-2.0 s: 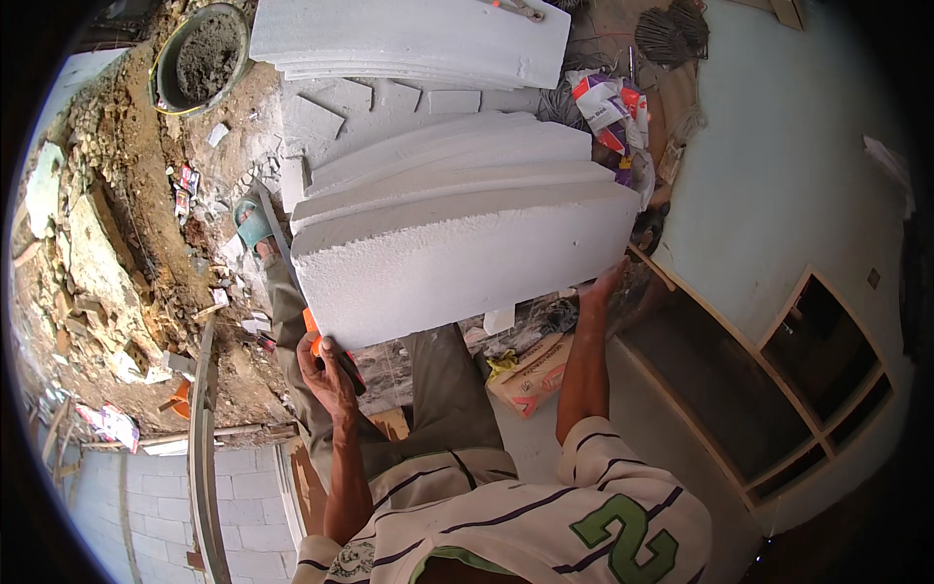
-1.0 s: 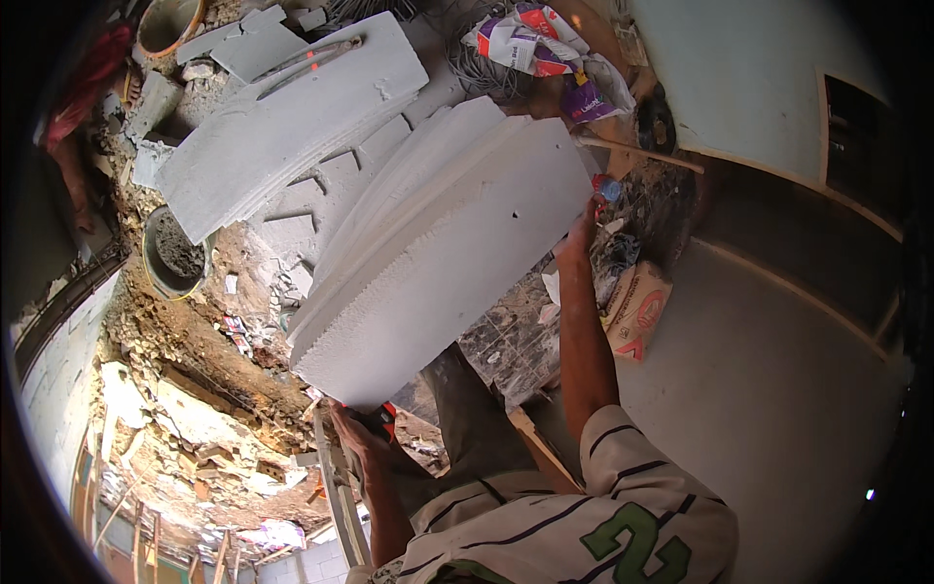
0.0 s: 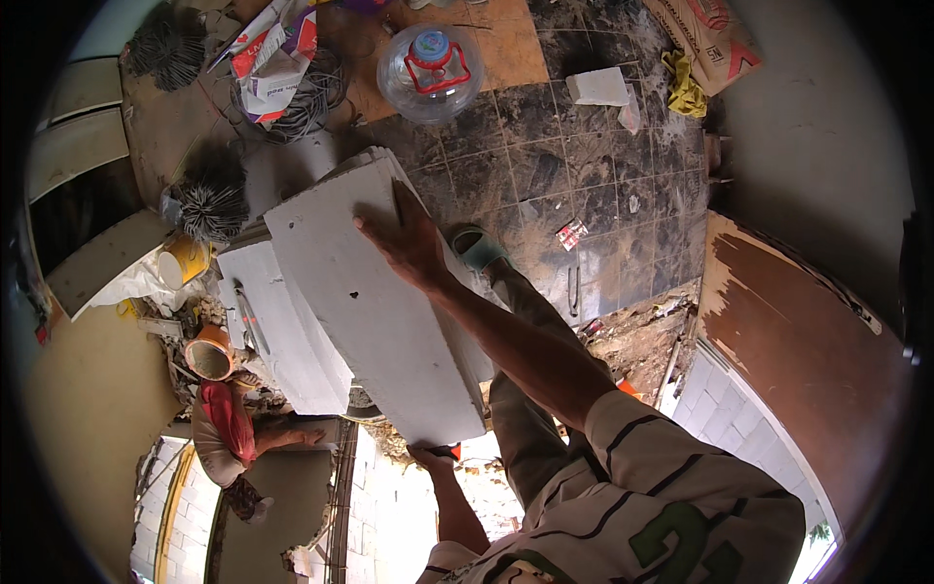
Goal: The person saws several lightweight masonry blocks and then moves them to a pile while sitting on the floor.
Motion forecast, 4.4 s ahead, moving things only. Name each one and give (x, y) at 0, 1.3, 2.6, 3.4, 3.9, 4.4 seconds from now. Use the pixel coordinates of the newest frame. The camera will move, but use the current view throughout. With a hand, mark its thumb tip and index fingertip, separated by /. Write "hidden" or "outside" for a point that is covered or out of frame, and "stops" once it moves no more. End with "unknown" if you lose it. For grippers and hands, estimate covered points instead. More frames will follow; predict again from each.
white masonry block: (372, 307) (377, 323) (420, 315) (421, 288) stops
hand saw with orange handle: (450, 450) (438, 434) (449, 433) (398, 411) (372, 449) (332, 394)
left hand: (405, 440)/(416, 425) (404, 415)/(409, 400) (409, 412)/(414, 402) (416, 430)/(406, 424) (400, 479)/(375, 469) (375, 439)/(348, 423)
right hand: (354, 227)/(392, 187) (479, 409)/(478, 389) (485, 410)/(486, 390) (460, 378)/(472, 344) (389, 333)/(391, 306) (388, 338)/(395, 308)

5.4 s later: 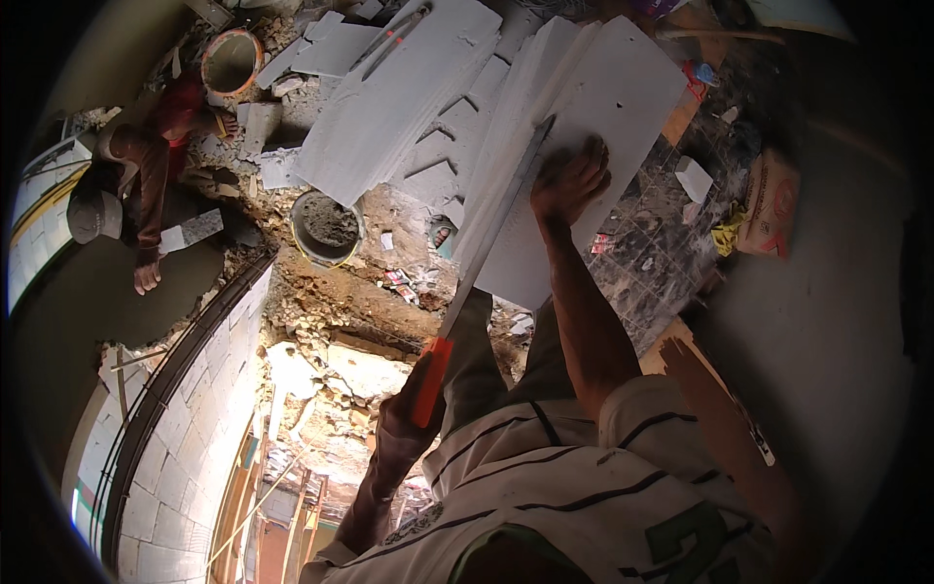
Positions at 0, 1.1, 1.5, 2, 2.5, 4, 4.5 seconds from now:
hand saw with orange handle: (471, 277) (420, 378) (409, 401) (455, 281) (463, 280) (513, 136) (553, 120)
left hand: (437, 395)/(425, 357) (404, 478)/(390, 452) (396, 497)/(382, 475) (432, 376)/(419, 344) (438, 368)/(426, 333) (491, 211)/(480, 176) (533, 183)/(529, 152)

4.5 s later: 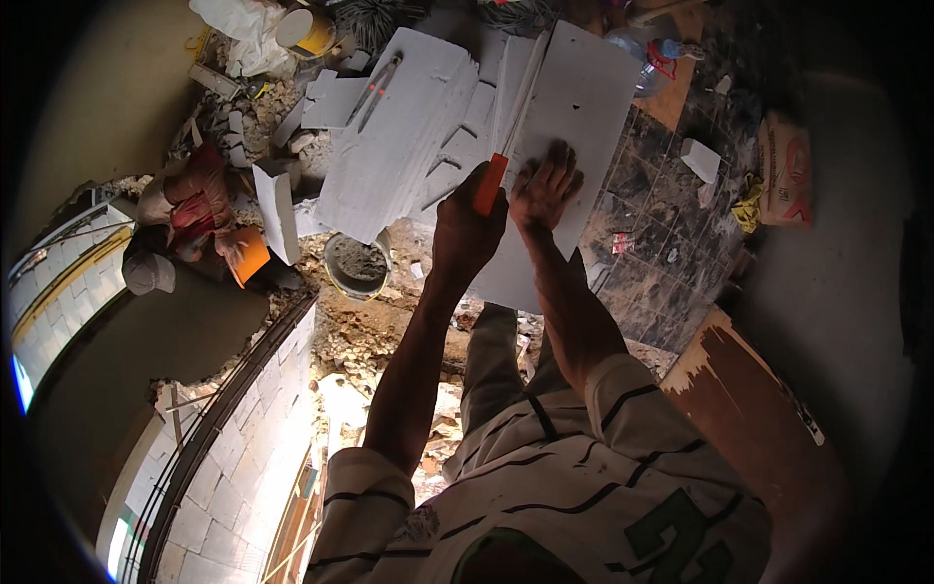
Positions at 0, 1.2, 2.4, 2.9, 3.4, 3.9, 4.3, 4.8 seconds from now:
white masonry block: (555, 161) (548, 173) (553, 177) (563, 200) (563, 197) (565, 215) (532, 267) (437, 280)
hand saw with orange handle: (506, 139) (482, 371) (558, 384) (564, 399) (541, 397) (577, 396) (577, 386) (565, 386)
left hand: (499, 198)/(493, 172) (503, 423)/(497, 416) (590, 408)/(581, 408) (592, 421)/(583, 421) (556, 414)/(551, 408) (589, 404)/(584, 401) (587, 392)/(585, 389) (582, 395)/(579, 390)
right hand: (528, 167)/(559, 144) (600, 47)/(595, 57) (617, 75)/(610, 69) (658, 134)/(649, 128) (670, 132)/(650, 116) (681, 152)/(651, 112) (619, 239)/(590, 165) (438, 279)/(423, 226)

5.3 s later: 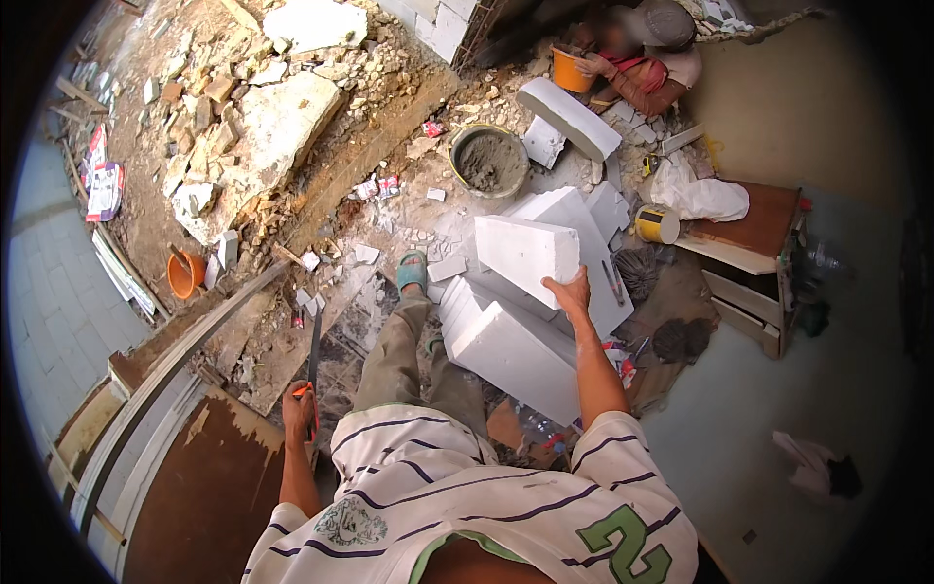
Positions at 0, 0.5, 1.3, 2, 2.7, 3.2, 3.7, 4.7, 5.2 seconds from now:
white masonry block: (525, 255) (544, 263) (540, 250) stops
white masonry block: (522, 362) (522, 362) (522, 362) (505, 350) (528, 348) (540, 374) (514, 409) (369, 398) (387, 388)
hand saw with orange handle: (314, 362) (324, 349) (345, 309) (337, 416) (348, 437) (333, 456) (322, 464) (318, 478) (303, 454)
left hand: (308, 392)/(303, 384) (314, 385)/(310, 375) (329, 345)/(323, 334) (330, 448)/(323, 439) (347, 467)/(340, 458) (340, 483)/(332, 476) (330, 484)/(323, 477) (326, 499)/(327, 498) (310, 480)/(306, 471)
right hand: (544, 280)/(572, 269) (574, 282)/(589, 260) (612, 391)/(606, 397) (586, 396)/(574, 387) (559, 424)/(547, 417) (579, 448)/(573, 433) (558, 468)/(573, 450) (392, 412)/(401, 390) (414, 407)/(424, 383)

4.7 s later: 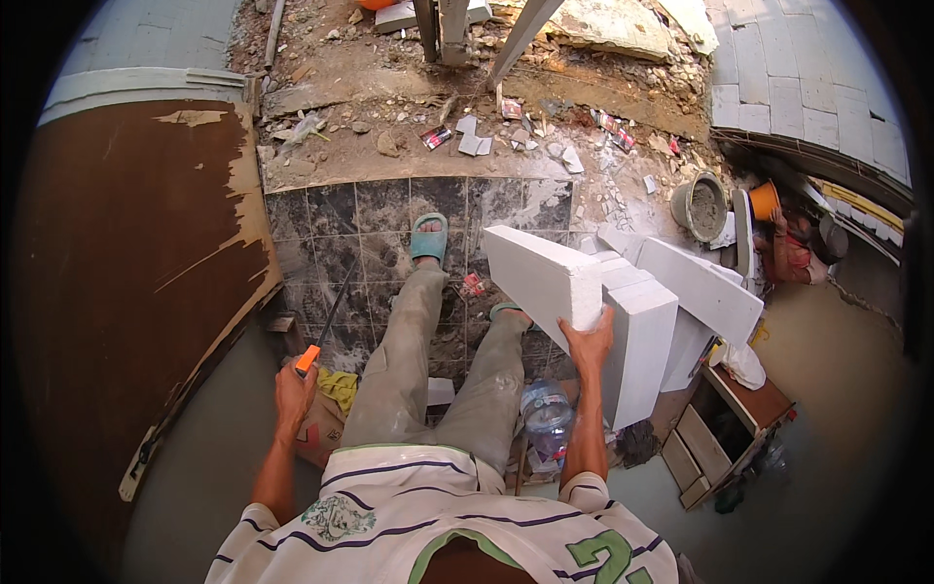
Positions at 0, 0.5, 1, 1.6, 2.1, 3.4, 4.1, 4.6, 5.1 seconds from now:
white masonry block: (544, 285) (558, 293) (565, 298) (565, 313) (564, 318) (534, 322) stops
hand saw with orange handle: (325, 324) (375, 276) (472, 309) (503, 323) (515, 290) (504, 292) (531, 294) (521, 294) (485, 298)
left hand: (313, 363)/(309, 361) (349, 322)/(346, 303) (397, 364)/(401, 335) (421, 362)/(428, 335) (433, 317)/(442, 296) (441, 308)/(453, 290) (464, 304)/(478, 285) (460, 308)/(473, 287) (437, 313)/(447, 295)
right hand: (565, 320)/(600, 307) (567, 333)/(604, 318) (582, 298)/(606, 300) (607, 301)/(611, 298) (622, 300)/(622, 299) (644, 293)/(643, 294) stops

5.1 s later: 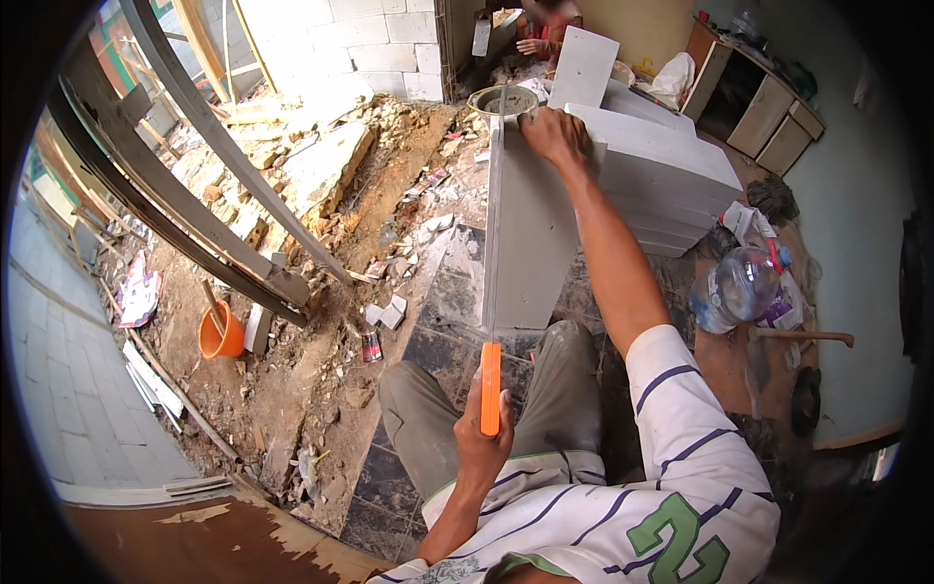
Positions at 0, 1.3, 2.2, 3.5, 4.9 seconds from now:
hand saw with orange handle: (495, 285) (501, 230) (500, 182) (502, 183) (504, 269)
left hand: (505, 365)/(481, 339) (515, 331)/(489, 305) (520, 288)/(495, 267) (514, 291)/(492, 265) (522, 366)/(500, 343)

